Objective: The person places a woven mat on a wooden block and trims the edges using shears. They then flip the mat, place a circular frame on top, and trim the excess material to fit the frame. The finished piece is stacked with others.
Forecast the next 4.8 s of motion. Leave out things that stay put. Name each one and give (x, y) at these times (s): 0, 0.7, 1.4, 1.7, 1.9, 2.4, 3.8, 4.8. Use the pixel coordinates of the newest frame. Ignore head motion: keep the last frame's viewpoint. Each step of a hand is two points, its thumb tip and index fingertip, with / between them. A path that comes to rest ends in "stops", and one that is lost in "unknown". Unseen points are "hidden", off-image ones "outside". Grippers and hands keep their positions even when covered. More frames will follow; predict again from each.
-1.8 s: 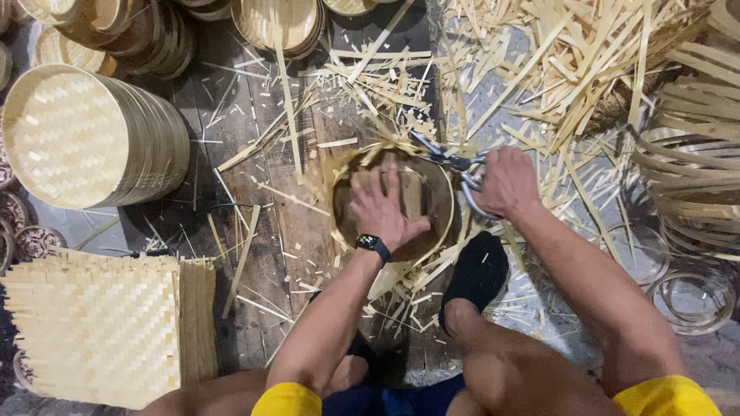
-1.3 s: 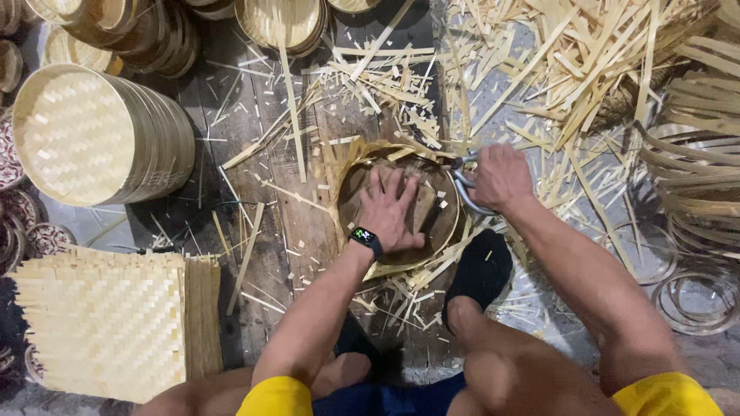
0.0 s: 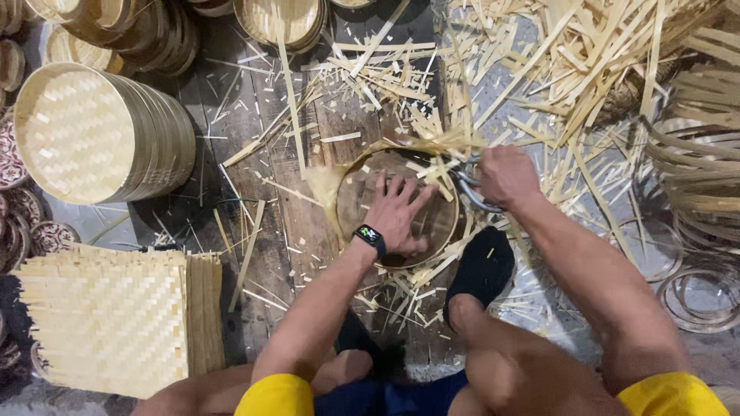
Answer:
metal shears: (460, 171) (479, 196) (467, 173) (458, 167) (468, 171) (459, 163) (556, 138) (553, 150)
round woven bamboo tray: (398, 207) (395, 207) (398, 207) (398, 206) (398, 206) (400, 209) (411, 199) (412, 203)
left hand: (423, 246)/(431, 184) (437, 215)/(387, 166) (433, 224)/(402, 164) (429, 226)/(383, 166) (420, 236)/(395, 164) (408, 249)/(427, 177) (379, 148)/(364, 134) (351, 170)/(346, 172)
right hand: (485, 174)/(495, 167) (485, 188)/(502, 184) (485, 172)/(501, 176) (478, 182)/(493, 171) (502, 176)/(511, 166) (500, 169)/(501, 157) (543, 173)/(575, 160) (507, 127)/(500, 136)

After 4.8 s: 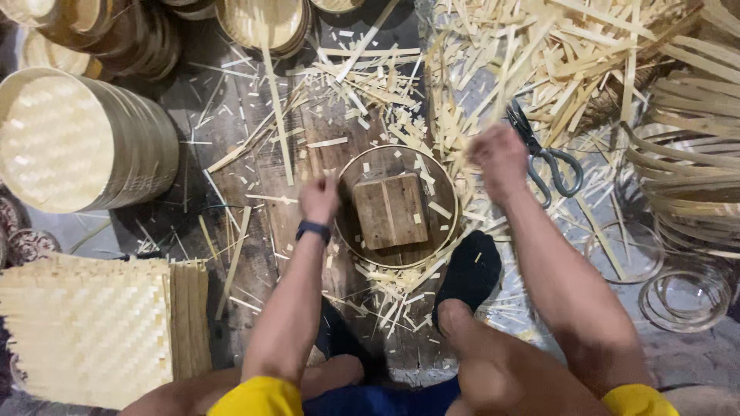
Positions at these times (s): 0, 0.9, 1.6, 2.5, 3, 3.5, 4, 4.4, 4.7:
round wooden mold block: (394, 208) (385, 191) (391, 164) (415, 163) (425, 195) (377, 165) stops
round woven bamboo tray: (395, 207) (387, 190) (360, 161) (402, 146) (282, 164) (351, 191) (368, 181) (368, 182) (357, 181)
left hand: (333, 175)/(328, 177) (355, 233)/(356, 233) (353, 205)/(336, 176) (364, 183)/(362, 156) (200, 158)/(202, 147) (273, 155)/(286, 157) (302, 190)/(301, 182) (307, 166)/(302, 162) (363, 172)/(344, 153)
right hand: (484, 130)/(478, 139) (441, 211)/(443, 217) (386, 188)/(420, 154) (424, 179)/(401, 170) (471, 197)/(434, 188) (436, 198)/(435, 188) (434, 200)/(435, 189) (433, 203)/(435, 191) (424, 223)/(425, 220)

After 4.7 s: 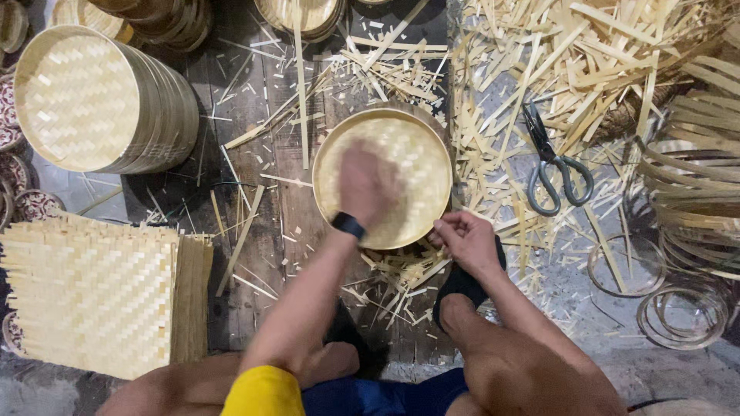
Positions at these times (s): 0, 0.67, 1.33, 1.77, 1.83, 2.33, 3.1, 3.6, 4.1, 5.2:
round woven bamboo tray: (383, 178) (385, 158) (91, 103) (133, 109) stops
square woven bamboo mat: (92, 298) (92, 298) (92, 298) (92, 298) (92, 298) (96, 303) (11, 382) (388, 187) (396, 170) (411, 200)
left hand: (389, 170)/(372, 149) (317, 239)/(335, 218) (126, 169)/(125, 153) (129, 169)/(117, 150) (119, 172)/(96, 154) (179, 295)/(148, 287) outside/(6, 335) (408, 271)/(410, 246) (342, 189)/(333, 189) (309, 198)/(287, 191)
right hand: (441, 226)/(442, 224) (439, 247)/(442, 241) (445, 239)/(449, 234) (450, 238)/(454, 233) (450, 238)/(455, 233) (453, 238)/(457, 232) (462, 237)/(466, 231) (467, 193)/(466, 190) (461, 189)/(467, 189) outside

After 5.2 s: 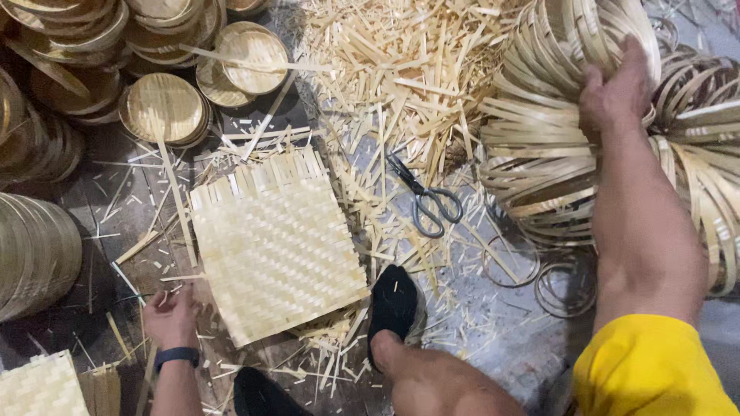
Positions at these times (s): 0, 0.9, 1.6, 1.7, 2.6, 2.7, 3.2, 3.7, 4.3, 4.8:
thin bamboo hoop: hidden (633, 71) (620, 90) (621, 95) (284, 283) (287, 300) (274, 271) (259, 249) (273, 254) (273, 246)
left hand: (189, 290)/(165, 292) (164, 309)/(145, 313) (141, 315)/(121, 321) (138, 311)/(118, 315) (172, 263)/(197, 269) (192, 255)/(210, 272) (161, 260)/(195, 270) (164, 269)/(185, 275) (219, 278)/(212, 275) (222, 271)/(214, 271)
right hand: (599, 69)/(625, 42) (610, 131)/(624, 122) (682, 92)/(682, 85) (662, 101)/(657, 98) (311, 192)/(334, 219) (305, 215)/(339, 233) (330, 192)/(337, 222) (322, 192)/(329, 210) (322, 227)/(326, 218) (321, 218)/(326, 211)

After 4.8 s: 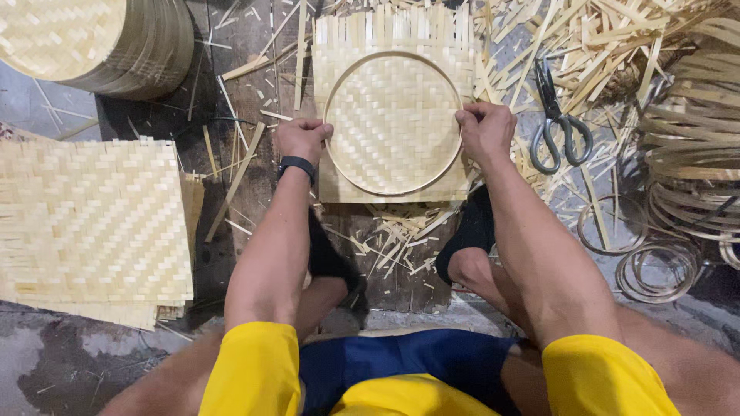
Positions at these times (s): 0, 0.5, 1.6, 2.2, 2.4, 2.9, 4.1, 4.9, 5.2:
square woven bamboo mat: (393, 110) (393, 110) (401, 110) (405, 112) (403, 119) (397, 130) (388, 142) (402, 144) (401, 155)
thin bamboo hoop: (393, 124) (396, 132) (405, 125) (407, 124) (404, 128) (397, 134) (388, 142) (400, 147) hidden
left hand: (329, 128)/(322, 124) (332, 136)/(325, 133) (392, 48)/(390, 48) (399, 48)/(395, 55) (399, 49)/(393, 61) (394, 54)/(381, 71) (288, 143)/(289, 149) (304, 118)/(323, 115) (351, 133)/(321, 120)
right hand: (461, 113)/(467, 108) (462, 121)/(466, 118) (371, 189)/(373, 146) (414, 58)/(414, 43) (418, 52)/(418, 52) (440, 58)/(438, 88) (541, 173)/(549, 170) (487, 130)/(474, 133) (483, 152)/(489, 150)

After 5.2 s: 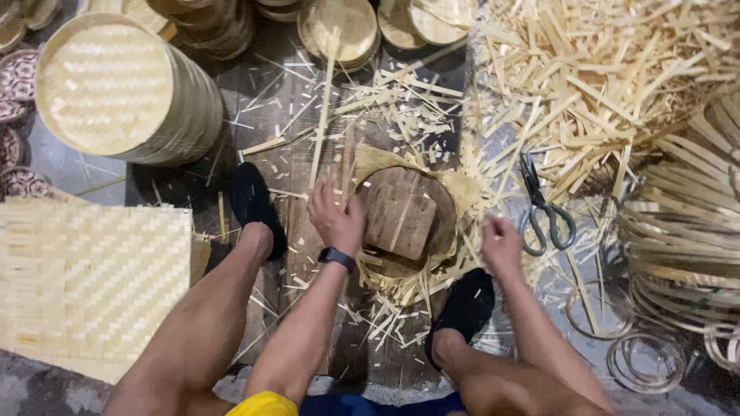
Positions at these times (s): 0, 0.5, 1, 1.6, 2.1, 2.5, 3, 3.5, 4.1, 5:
metal shears: (539, 203) (544, 207) (526, 243) (484, 232) (483, 220) (478, 214) (470, 216) (465, 210) (485, 228) (480, 224)
round wooden mold block: (404, 217) (411, 209) (421, 215) (419, 218) (418, 220) (417, 222) (415, 223) (413, 228) (412, 234) (405, 231)
left hand: (363, 199)/(339, 185) (433, 244)/(413, 179) (439, 250)/(425, 188) (446, 242)/(423, 189) (440, 253)/(437, 195) (431, 264)/(444, 209) (444, 222)/(387, 192) (441, 245)/(411, 189) (426, 267)/(436, 207) (435, 246)/(402, 195)
right hand: (483, 221)/(489, 220) (537, 243)/(566, 231) (520, 268)/(531, 260) (486, 248)/(505, 247) (488, 229)/(507, 224) (485, 232)/(502, 226) (483, 215)/(495, 210) (487, 216)/(497, 209) (500, 225)/(509, 223) (494, 225)/(503, 213)

